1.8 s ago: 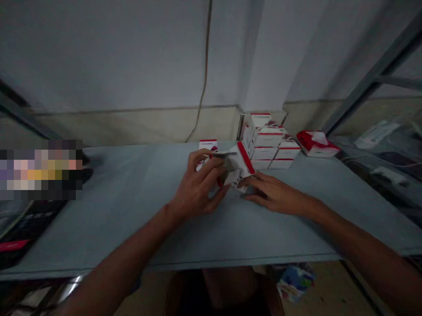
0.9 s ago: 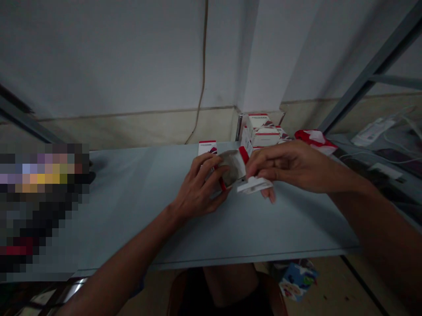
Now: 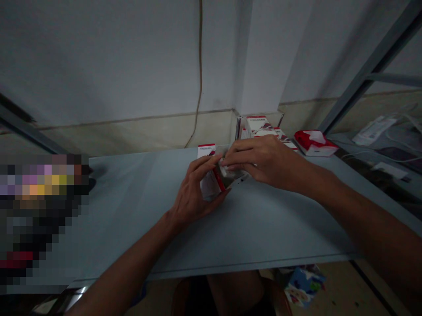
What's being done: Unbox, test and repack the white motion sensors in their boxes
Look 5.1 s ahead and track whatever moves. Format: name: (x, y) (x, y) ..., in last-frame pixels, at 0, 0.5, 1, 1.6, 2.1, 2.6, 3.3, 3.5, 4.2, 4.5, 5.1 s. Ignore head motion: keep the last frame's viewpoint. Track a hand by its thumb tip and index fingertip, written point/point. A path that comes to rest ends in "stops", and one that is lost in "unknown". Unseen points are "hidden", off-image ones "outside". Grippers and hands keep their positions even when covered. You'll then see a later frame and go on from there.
white and red sensor box: (215, 179) (211, 180) (201, 177) (202, 177) (202, 171) (199, 172) (199, 173) (203, 173) (185, 166) (188, 168) (189, 163)
left hand: (228, 188)/(219, 161) (227, 192)/(216, 156) (226, 183)/(205, 157) (221, 182)/(212, 160) (219, 177)/(207, 154) (218, 175)/(206, 151) (214, 175)/(208, 162) (216, 179)/(210, 156) (177, 156)/(183, 156) (182, 158)/(182, 156) (208, 177)/(207, 161)
right hand: (230, 165)/(226, 172) (224, 168)/(224, 174) (213, 170)/(206, 145) (213, 172)/(213, 182) (213, 167)/(210, 174) (213, 166)/(209, 170) (203, 183)/(207, 166) (209, 176)/(208, 160) (217, 186)/(205, 171) (260, 136)/(268, 111) (250, 149)/(261, 128)

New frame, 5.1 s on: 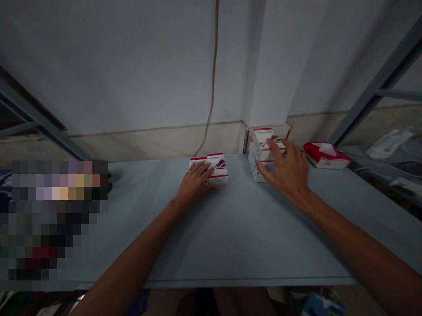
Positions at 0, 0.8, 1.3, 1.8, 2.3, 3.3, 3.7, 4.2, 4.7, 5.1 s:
white and red sensor box: (267, 144) (284, 128) (266, 146) (259, 145) (252, 146) (321, 112) (304, 136) (284, 142) (288, 142) (288, 145)
white and red sensor box: (262, 163) (262, 163) (262, 163) (257, 166) (250, 165) (319, 138) (297, 149) (285, 161) (286, 162) (289, 165)
white and red sensor box: (290, 159) (290, 159) (290, 159) (290, 159) (290, 159) (290, 159) (279, 157) (265, 158) (265, 157) (252, 152)
left hand: (216, 185)/(215, 169) (214, 187)/(218, 173) (215, 186)/(218, 172) (216, 185)/(218, 173) (215, 185)/(217, 171) (214, 186)/(215, 173) (213, 185)/(215, 173) (213, 185)/(215, 172) (264, 177)/(270, 155) (256, 169)/(250, 149)
right hand: (258, 160)/(269, 139) (274, 152)/(286, 130) (257, 163)/(269, 141) (256, 163)/(259, 143) (251, 163)/(256, 144) (310, 138)/(335, 111) (300, 147)/(315, 130) (280, 155)/(291, 138) (279, 155)/(291, 138) (283, 155)/(305, 127)

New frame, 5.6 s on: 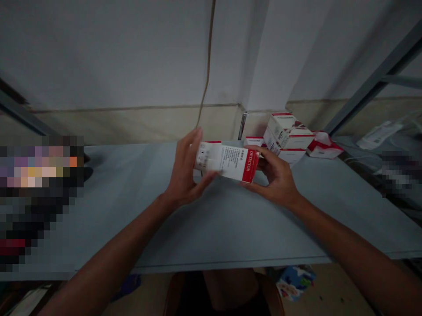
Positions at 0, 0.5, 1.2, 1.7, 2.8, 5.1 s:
white and red sensor box: (228, 162) (219, 160) (222, 163) (225, 167) (222, 156) (210, 189)
white motion sensor with antenna: hidden hidden hidden hidden (258, 146) (196, 144)
left hand: (222, 177)/(208, 135) (223, 180)/(212, 142) (221, 174)/(219, 148) (222, 175)/(225, 152) (226, 179)/(213, 149) (177, 157)/(175, 137)
right hand: (239, 190)/(246, 149) (261, 168)/(272, 138) (245, 171)/(247, 147) (243, 172)/(240, 166) (277, 146)/(275, 151) unknown

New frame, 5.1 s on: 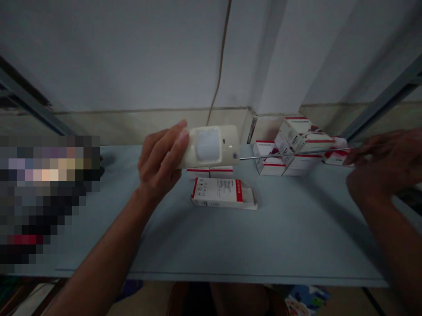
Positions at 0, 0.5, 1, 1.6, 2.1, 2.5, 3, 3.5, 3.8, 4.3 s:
white and red sensor box: (221, 192) (221, 192) (221, 192) (221, 192) (221, 192) (221, 192) (225, 192) (231, 185) (232, 187) (242, 195)
white motion sensor with antenna: (208, 147) (211, 142) (211, 151) (216, 155) (229, 161) (246, 181) (278, 186) (266, 174) (253, 179) hidden
left hand: (188, 160)/(188, 139) (184, 141)/(202, 134) (192, 145)/(203, 138) (199, 157)/(203, 148) (231, 187)/(216, 158) (245, 211)/(228, 165) (235, 211)/(245, 185) (246, 205)/(244, 169) (250, 205)/(243, 168) (255, 212)/(258, 181)

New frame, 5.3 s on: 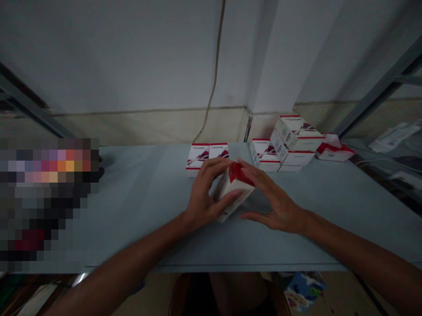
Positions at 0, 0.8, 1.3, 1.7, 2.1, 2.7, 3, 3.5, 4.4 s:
white and red sensor box: (197, 159) (197, 159) (197, 159) (206, 161) (208, 162) (209, 149) stops
white and red sensor box: (219, 153) (219, 153) (219, 153) (227, 159) (229, 162) (228, 149) stops
white and red sensor box: (299, 133) (299, 133) (299, 133) (299, 133) (299, 133) (313, 116) (233, 174) (238, 172) (238, 173)
white and red sensor box: (233, 190) (163, 138) (177, 160) (186, 161) stops
left hand: (242, 195)/(236, 165) (167, 132)/(157, 120) (188, 151)/(187, 147) (206, 175)/(201, 152) (209, 177)/(205, 153) (218, 175)/(215, 149) (238, 205)/(248, 174) (238, 190)/(230, 149) (226, 179)/(230, 154)
right hand: (242, 218)/(243, 173) (255, 182)/(248, 179) (252, 188)/(244, 187) (264, 176)/(256, 173) (310, 141)/(343, 110) (304, 147)/(328, 117) (246, 214)/(254, 179) (279, 178)/(268, 147) (267, 178)/(263, 155)

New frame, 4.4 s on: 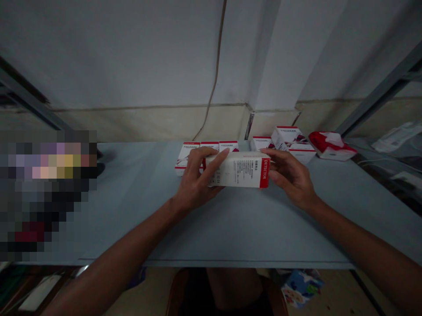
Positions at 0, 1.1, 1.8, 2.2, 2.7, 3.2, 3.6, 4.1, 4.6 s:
white and red sensor box: (237, 169) (235, 167) (236, 165) (242, 171) (242, 163) (240, 165) (217, 147) (235, 188) (235, 188)
white motion sensor with antenna: hidden hidden hidden hidden (275, 157) (277, 161) (298, 129) (265, 143) (230, 151)
left hand: (226, 176)/(230, 150) (220, 172)/(225, 148) (220, 172)/(225, 151) (217, 174)/(234, 162) (225, 175)/(226, 151) (226, 178)/(221, 150) (215, 171)/(206, 133) (237, 198)/(229, 144) (204, 165)/(215, 155)
right hand: (267, 175)/(263, 152) (277, 172)/(265, 169) (261, 175)/(259, 164) (255, 177)/(256, 180) (277, 157)/(274, 160) (277, 163)/(274, 175) (324, 130)/(323, 147) (288, 149)/(286, 162) (304, 152)/(296, 175)

